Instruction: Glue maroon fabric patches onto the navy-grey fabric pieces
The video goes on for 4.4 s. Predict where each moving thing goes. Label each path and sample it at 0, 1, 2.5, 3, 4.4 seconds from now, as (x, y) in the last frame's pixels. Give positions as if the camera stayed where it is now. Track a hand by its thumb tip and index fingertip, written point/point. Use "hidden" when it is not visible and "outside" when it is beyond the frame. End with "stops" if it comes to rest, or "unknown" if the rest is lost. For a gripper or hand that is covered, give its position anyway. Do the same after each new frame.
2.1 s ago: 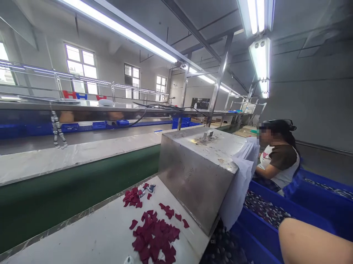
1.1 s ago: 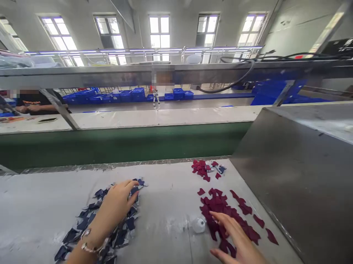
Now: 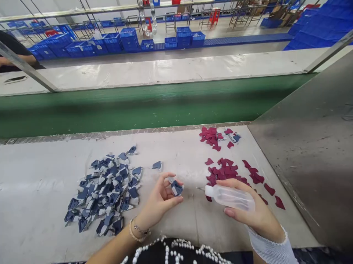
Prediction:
translucent glue bottle: (231, 197) (234, 218) (227, 234) (234, 246) (238, 231)
navy-grey fabric piece: (176, 188) (189, 200) stops
left hand: (182, 197)/(175, 177) (194, 213)/(187, 183) (194, 216)/(186, 185) (193, 213)/(186, 183) (192, 212)/(187, 184)
right hand: (223, 206)/(217, 184) (210, 215)/(216, 205) (203, 224)/(218, 232) (208, 235)/(226, 245) (213, 224)/(224, 222)

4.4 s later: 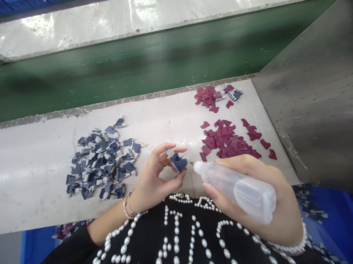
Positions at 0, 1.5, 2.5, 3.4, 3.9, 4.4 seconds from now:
translucent glue bottle: (236, 191) (185, 174) stops
navy-grey fabric piece: (179, 162) (155, 151) (177, 154) (181, 150) (181, 154) (179, 157)
maroon fabric patch: hidden hidden (204, 157) (182, 154) (183, 160) (179, 161)
left hand: (184, 173)/(176, 147) (161, 157)/(149, 143) (181, 162)/(175, 153) (182, 160)/(180, 152) (181, 166)/(181, 159) (180, 167)/(176, 162)
right hand: (205, 182)/(218, 179) (186, 179)/(179, 166) (204, 155)/(205, 156) (186, 154)/(193, 154) (187, 154)/(183, 153) (186, 160)/(179, 156)

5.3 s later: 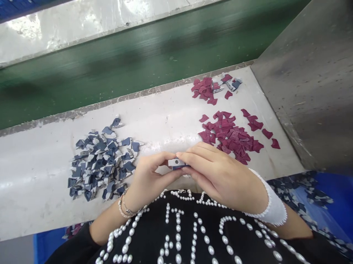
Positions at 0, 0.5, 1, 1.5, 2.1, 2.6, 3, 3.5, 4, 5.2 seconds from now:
translucent glue bottle: (185, 170) (185, 170) (185, 170) (185, 170) (181, 171) (219, 167) (240, 164) (224, 164) (223, 180) (208, 191)
navy-grey fabric piece: (176, 164) (177, 163) (177, 164) (166, 154) (162, 121) stops
maroon fabric patch: hidden hidden hidden (166, 159) (162, 122) stops
navy-grey fabric piece: hidden hidden hidden (132, 148) (133, 149) (159, 150) (173, 162) (175, 163) (175, 163) (173, 166)
left hand: (184, 171)/(181, 162) (184, 171)/(183, 163) (181, 170)/(180, 163) (174, 161)/(171, 155) (138, 151)/(137, 143) (157, 148)/(159, 137) (176, 165)/(173, 145) (177, 166)/(175, 159) (184, 173)/(175, 149) (185, 178)/(174, 155)
right hand: (189, 167)/(178, 166) (186, 168)/(179, 169) (185, 168)/(179, 169) (168, 154)/(171, 156) (186, 177)/(176, 165) (214, 176)/(208, 159) (239, 169)/(228, 154) (224, 169)/(205, 153) (195, 185)/(203, 169) (183, 185)/(193, 181)

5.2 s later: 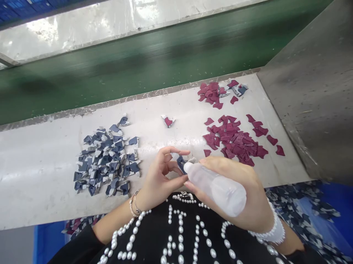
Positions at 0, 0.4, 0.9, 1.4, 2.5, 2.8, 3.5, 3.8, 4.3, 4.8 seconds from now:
translucent glue bottle: (216, 188) (220, 185) (222, 187) (226, 197) (230, 193) (229, 192) (231, 186) (232, 185) (191, 169) (182, 170)
navy-grey fabric piece: (182, 163) (182, 163) (184, 165) (183, 165) (180, 163) (181, 163) (182, 165) (181, 165) (147, 146) (160, 150)
left hand: (190, 177)/(181, 154) (191, 179)/(181, 154) (191, 178)/(182, 155) (190, 176)/(181, 154) (187, 175)/(178, 152) (187, 175)/(178, 151) (188, 178)/(178, 153) (187, 175)/(177, 151) (157, 151)/(148, 142) (169, 155)/(160, 148)
right hand: (190, 183)/(200, 179) (189, 182)/(203, 180) (192, 185)/(204, 180) (194, 193)/(210, 191) (196, 188)/(213, 189) (196, 187)/(214, 188) (197, 184)/(210, 176) (201, 186)/(212, 173) (188, 178)/(188, 163) (207, 141)/(204, 135)

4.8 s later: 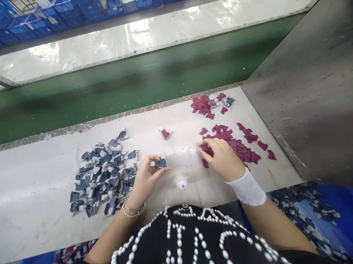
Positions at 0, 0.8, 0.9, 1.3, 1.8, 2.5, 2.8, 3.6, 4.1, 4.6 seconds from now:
navy-grey fabric piece: (160, 163) (174, 159) (175, 159) (177, 158) (177, 162) (177, 167) (178, 165) (180, 176) (165, 145) (165, 146)
maroon fabric patch: hidden (184, 165) (181, 164) (179, 160) (180, 164) (180, 169) (179, 168) (180, 179) (166, 145) (165, 146)
maroon fabric patch: (204, 147) (179, 141) stops
left hand: (168, 167)/(160, 161) (179, 163)/(172, 159) (179, 164)/(173, 158) (182, 167)/(177, 159) (180, 170)/(177, 163) (183, 175)/(178, 167) (183, 173)/(177, 164) (189, 186)/(186, 175) (170, 152)/(165, 143) (131, 156)/(133, 152)
right hand: (203, 151)/(200, 145) (186, 163)/(187, 164) (184, 164)/(186, 163) (182, 160)/(188, 161) (183, 159)/(182, 157) (182, 161)/(182, 165) (181, 161)/(183, 167) (187, 178)/(181, 181) (191, 156)/(182, 151) (182, 191)/(173, 181)

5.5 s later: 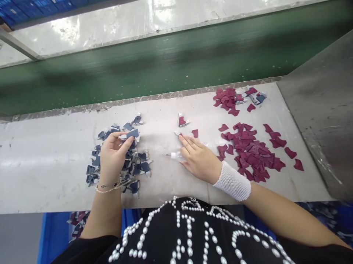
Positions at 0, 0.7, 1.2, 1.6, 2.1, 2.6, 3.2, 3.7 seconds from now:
translucent glue bottle: (180, 155) (186, 149) (239, 162) (266, 169) (268, 186) (324, 223) (314, 230) (265, 168)
navy-grey fabric piece: (179, 135) (179, 135) (179, 135) (183, 137) (187, 141) (214, 175) (217, 183) (181, 136)
maroon fabric patch: (181, 136) (181, 136) (181, 136) (185, 137) (190, 140) (223, 172) (225, 180) hidden
navy-grey fabric piece: (131, 135) (125, 145) (194, 153) (189, 159) stops
left hand: (133, 137)/(129, 134) (126, 146)/(122, 143) (196, 158)/(195, 151) (183, 149)/(185, 144) (187, 147)/(190, 141) (212, 172)/(207, 176) (211, 188)/(223, 177) (184, 141)/(186, 135)
right hand: (181, 161)/(182, 153) (182, 155)/(183, 136) (232, 162)/(230, 145) (253, 172)/(245, 154) (255, 187)/(263, 171) (231, 194)/(257, 188) (230, 199)/(249, 193) (224, 170)/(230, 159)

